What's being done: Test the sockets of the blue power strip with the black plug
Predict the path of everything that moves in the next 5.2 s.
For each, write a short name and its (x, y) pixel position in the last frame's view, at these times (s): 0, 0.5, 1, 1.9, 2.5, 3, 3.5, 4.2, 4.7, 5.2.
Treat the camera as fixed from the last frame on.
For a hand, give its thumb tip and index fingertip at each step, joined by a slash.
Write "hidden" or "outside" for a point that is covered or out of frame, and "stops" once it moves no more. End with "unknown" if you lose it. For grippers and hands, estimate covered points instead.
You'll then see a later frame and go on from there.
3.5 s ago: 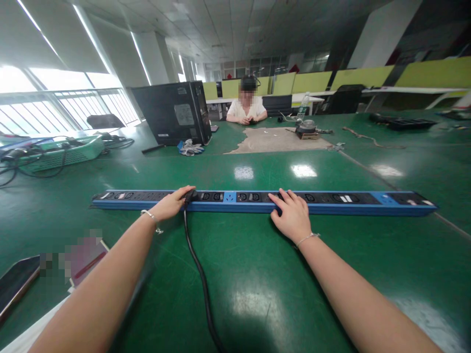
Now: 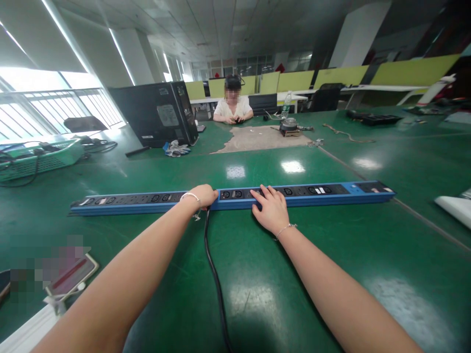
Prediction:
black plug with cord: (210, 198) (213, 194) (213, 194) (212, 195) (245, 170) (256, 188) stops
left hand: (217, 193)/(211, 204) (200, 187)/(199, 191) (209, 203)/(208, 190) (207, 200)/(209, 191) (214, 204)/(208, 190) (214, 204)/(208, 190) (214, 204)/(208, 190) (215, 204)/(208, 190) (216, 204)/(209, 189) (220, 202)/(214, 189)

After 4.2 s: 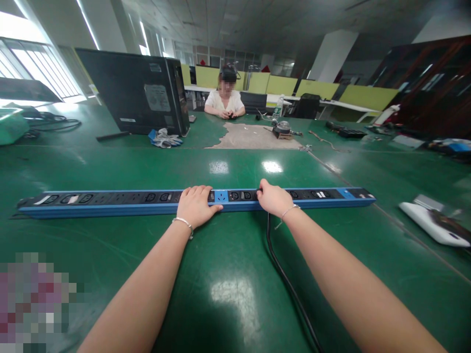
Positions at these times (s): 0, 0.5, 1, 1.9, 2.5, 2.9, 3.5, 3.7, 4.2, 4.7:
black plug with cord: (261, 190) (261, 193) (261, 191) (310, 176) (309, 192) (308, 192) (307, 193) (307, 194) (334, 180) (341, 190)
right hand: (259, 190)/(260, 189) (259, 192)/(259, 190) (259, 192)/(261, 190) (312, 175)/(312, 177) (310, 188)/(313, 190) (306, 190)/(311, 193) (305, 190)/(309, 193) (305, 191)/(309, 193) (336, 177)/(338, 184) (342, 188)/(343, 190)

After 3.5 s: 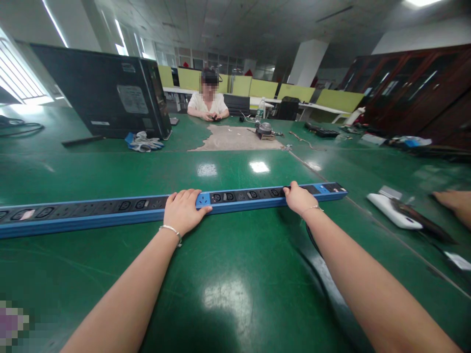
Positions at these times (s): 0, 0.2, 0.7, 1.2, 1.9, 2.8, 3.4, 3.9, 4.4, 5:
black plug with cord: (288, 190) (288, 191) (311, 176) (318, 185) (315, 187) (316, 189) (318, 188) (352, 171) (324, 186) (324, 187)
right hand: (285, 187)/(290, 190) (285, 188)/(289, 190) (312, 173)/(315, 180) (319, 183)/(320, 185) (315, 186)/(318, 190) (315, 186)/(317, 190) (316, 186)/(317, 189) (359, 170)/(356, 171) (326, 183)/(325, 186) (323, 185)/(322, 188)

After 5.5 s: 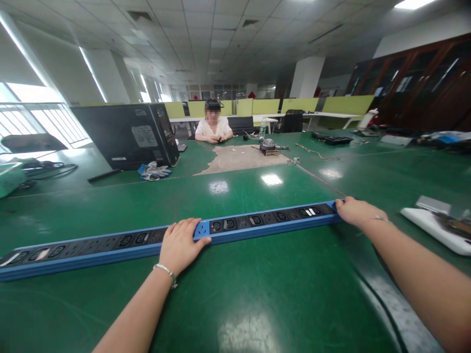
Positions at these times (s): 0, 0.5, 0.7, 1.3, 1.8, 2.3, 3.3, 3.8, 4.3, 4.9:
black plug with cord: (340, 205) (341, 205) (339, 205) (339, 206) (340, 201) (330, 205) stops

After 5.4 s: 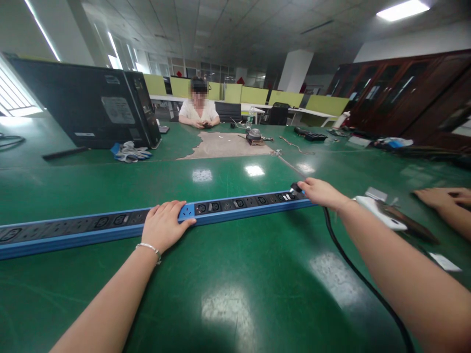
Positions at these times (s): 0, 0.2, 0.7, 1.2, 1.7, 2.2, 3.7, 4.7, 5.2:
black plug with cord: (297, 187) (284, 194) (276, 195) (274, 197) (273, 197) (274, 196) (227, 203) (230, 205) (231, 205)
left hand: (194, 218)/(186, 204) (194, 218)/(186, 203) (194, 218)/(186, 203) (194, 218)/(187, 203) (194, 216)/(186, 203) (194, 216)/(186, 203) (195, 217)/(187, 203) (226, 207)/(232, 198) (229, 206)/(233, 199)
right hand: (299, 181)/(301, 191) (282, 191)/(285, 198) (275, 191)/(279, 196) (272, 195)/(276, 197) (272, 194)/(275, 198) (274, 193)/(279, 196) (226, 200)/(226, 199) (247, 209)/(244, 198) (246, 209)/(242, 199)

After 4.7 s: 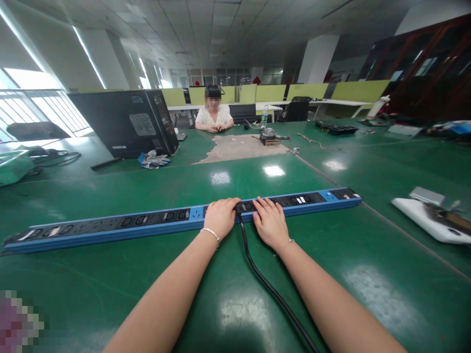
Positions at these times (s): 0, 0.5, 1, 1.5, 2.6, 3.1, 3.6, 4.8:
black plug with cord: (238, 208) (239, 208) (235, 203) (185, 198) (197, 212) stops
left hand: (234, 210)/(240, 201) (237, 209)/(241, 202) (237, 203)/(239, 195) (192, 200)/(192, 192) (200, 214)/(200, 206) stops
right hand: (255, 213)/(253, 201) (255, 213)/(251, 202) (254, 212)/(252, 201) (254, 213)/(252, 201) (254, 212)/(252, 201) (255, 212)/(251, 201) (254, 212)/(252, 201) (249, 216)/(242, 206)

